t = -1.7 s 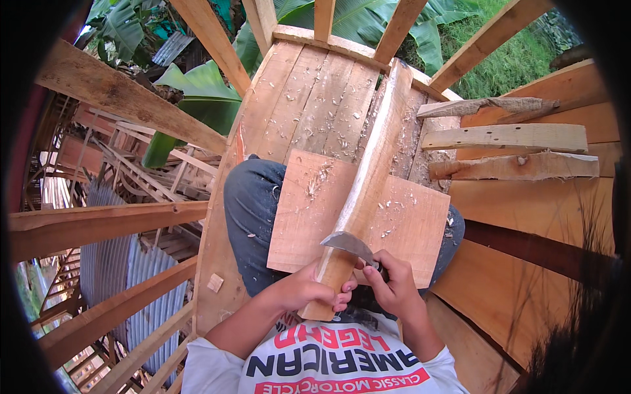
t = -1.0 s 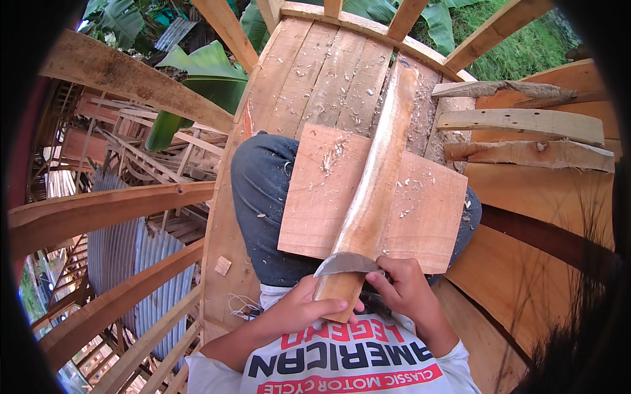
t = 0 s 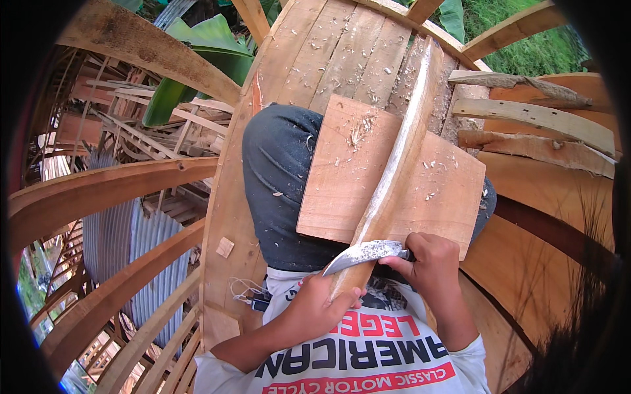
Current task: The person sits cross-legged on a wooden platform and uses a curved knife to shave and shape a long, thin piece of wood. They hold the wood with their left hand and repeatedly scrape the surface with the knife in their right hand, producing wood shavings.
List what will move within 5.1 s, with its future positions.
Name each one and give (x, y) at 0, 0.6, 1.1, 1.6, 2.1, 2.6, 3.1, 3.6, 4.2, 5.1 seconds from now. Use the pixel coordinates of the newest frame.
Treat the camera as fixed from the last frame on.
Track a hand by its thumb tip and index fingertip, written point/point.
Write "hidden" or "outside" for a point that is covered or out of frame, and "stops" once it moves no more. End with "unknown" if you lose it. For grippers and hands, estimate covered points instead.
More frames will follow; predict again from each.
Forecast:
long thin wooden plank: (396, 177) (398, 184) (399, 181) (416, 145) (382, 211) (433, 184) (372, 169) (342, 214) (353, 223) (360, 225)
curved knife: (377, 250) (380, 243) (419, 224) (459, 197) (461, 245) (527, 196) (417, 211) (438, 200) (412, 216) (402, 237)
left hand: (357, 289)/(357, 274) (357, 292)/(359, 270) (365, 294)/(372, 267) (403, 297)/(397, 256) (362, 225)/(409, 170) (378, 226)/(368, 169) (352, 247)/(317, 210) (324, 284)/(298, 262) (338, 290)/(302, 266) (335, 294)/(314, 268)
right hand: (378, 262)/(414, 255) (397, 237)/(431, 242) (405, 242)/(410, 240) (436, 258)/(427, 219) (459, 289)/(443, 256) (516, 209)/(490, 221) (424, 229)/(433, 235) (441, 218)/(448, 232) (407, 239)/(425, 249) (413, 246)/(436, 254)

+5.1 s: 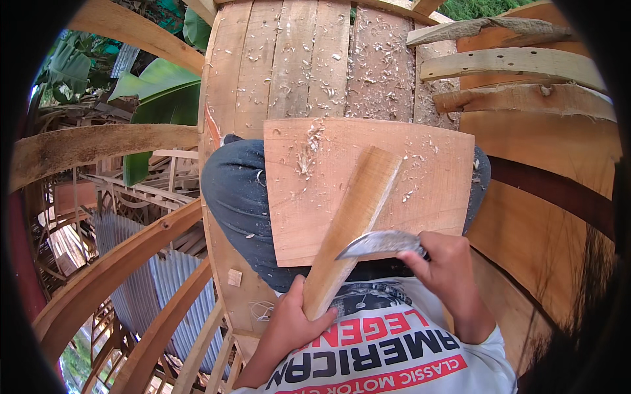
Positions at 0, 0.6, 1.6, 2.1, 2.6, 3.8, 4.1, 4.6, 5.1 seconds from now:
long thin wooden plank: (347, 234) (350, 246) (350, 246) (351, 229) (355, 235) (362, 249) (357, 234) (360, 233) (363, 233)
curved knife: (390, 241) (486, 160) (490, 156) (393, 225) (390, 240) (504, 118) (385, 237) (421, 198) (401, 248)
left hand: (337, 309)/(313, 288) (330, 316)/(311, 292) (334, 313)/(301, 295) (338, 305)/(306, 289) stops
right hand: (403, 250)/(431, 250) (469, 175)/(479, 195) (466, 181)/(485, 197) (395, 236)/(435, 230) (389, 251)/(430, 245) (489, 142)/(499, 174) (393, 246)/(428, 245) (421, 213)/(457, 219) (403, 258)/(435, 259)

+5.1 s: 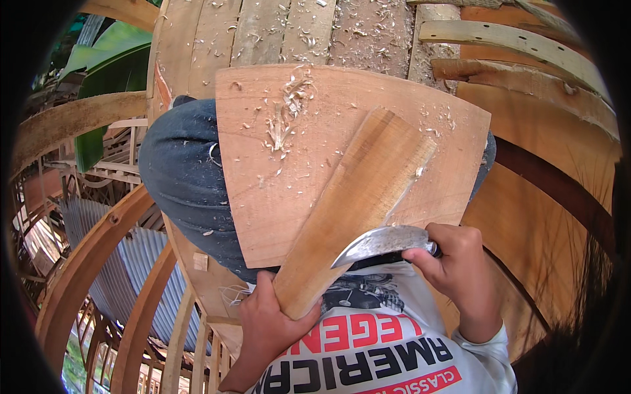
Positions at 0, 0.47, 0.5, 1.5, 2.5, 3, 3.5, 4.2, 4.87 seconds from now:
long thin wooden plank: (346, 215) (345, 207) (344, 207) (342, 212) (344, 211) (341, 210) (353, 232) (340, 210) (336, 220)
curved knife: (396, 238) (409, 205) (413, 197) (429, 161) (402, 202) (400, 209) (526, 110) (419, 176) (404, 192)
right hand: (401, 253)/(434, 251) (408, 216)/(456, 214) (410, 213)/(456, 211) (415, 192)/(456, 193) (418, 208)/(452, 207) (399, 227)/(446, 218) (501, 132)/(511, 161) (423, 184)/(460, 182) (406, 213)/(446, 203)

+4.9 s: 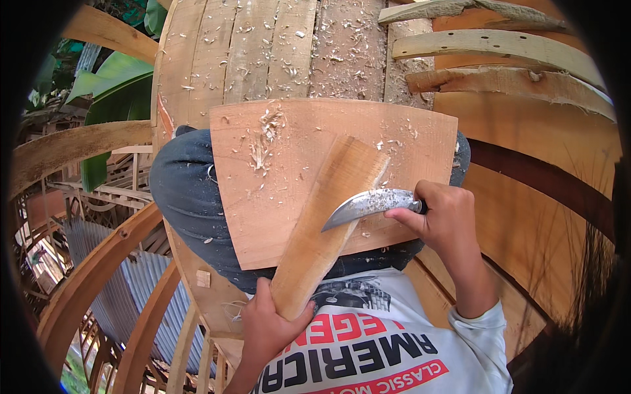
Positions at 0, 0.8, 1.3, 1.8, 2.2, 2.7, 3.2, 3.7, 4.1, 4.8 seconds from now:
long thin wooden plank: (324, 230) (311, 242) (300, 232) (303, 226) (271, 208) (337, 201) (327, 205) (341, 203) (344, 214) (335, 213)
curved knife: (381, 200) (502, 99) (368, 180) (392, 150) (394, 161) (413, 170) (425, 175) (362, 211) (424, 141) (377, 194)
left hand: (313, 304)/(279, 291) (305, 309)/(272, 296) (302, 307)/(271, 292) (304, 305)/(275, 287) (287, 308)/(267, 269) (330, 322)/(334, 281) (321, 310)/(325, 278) (329, 297)/(325, 274) (335, 303)/(326, 280) (334, 302)/(320, 276)
right hand: (383, 218)/(423, 207) (477, 122)/(488, 153) (366, 201)/(404, 190) (401, 168)/(427, 178) (377, 196)/(395, 201) (392, 214)/(400, 224) (425, 196)/(413, 222) (368, 234)/(390, 215) (423, 162)/(438, 170) (391, 196)/(424, 178)

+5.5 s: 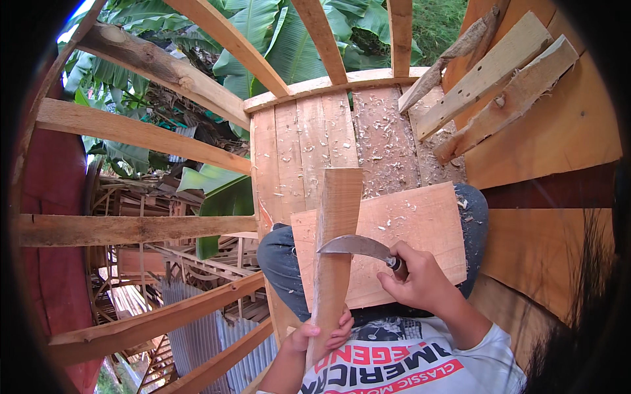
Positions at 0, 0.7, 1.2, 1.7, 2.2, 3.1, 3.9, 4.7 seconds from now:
long thin wooden plank: (333, 271) (324, 298) (347, 304) (355, 304) (354, 305) (361, 306) stops
curved knife: (364, 246) (350, 269) (346, 286) (358, 275) (413, 185) (361, 279) (369, 266) (373, 255)
left hand: (316, 329)/(341, 323) (304, 336)/(323, 337) (321, 345)/(347, 348) (325, 346)/(355, 349) (325, 347)/(353, 351) (335, 350)/(352, 347) stops
right hand: (380, 277)/(391, 262) (369, 282)/(383, 276) (366, 296)/(382, 287) (376, 277)/(392, 265) (427, 209)/(439, 216) (381, 287)/(396, 278) (391, 263)/(410, 258) (387, 259)/(406, 249)

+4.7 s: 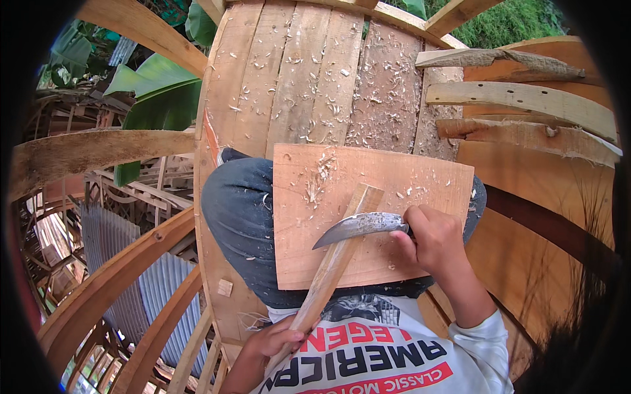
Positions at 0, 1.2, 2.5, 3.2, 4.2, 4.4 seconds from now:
long thin wooden plank: (330, 271) (317, 275) (329, 274) (324, 271) (341, 277) (334, 277)
curved knife: (370, 223) (346, 232) (361, 252) (356, 244) (428, 142) (482, 157)
right hand: (389, 233)/(413, 226) (371, 243)/(390, 237) (385, 262)/(405, 253) (379, 256)/(401, 247) (448, 188)/(459, 197) (483, 197)/(482, 208)

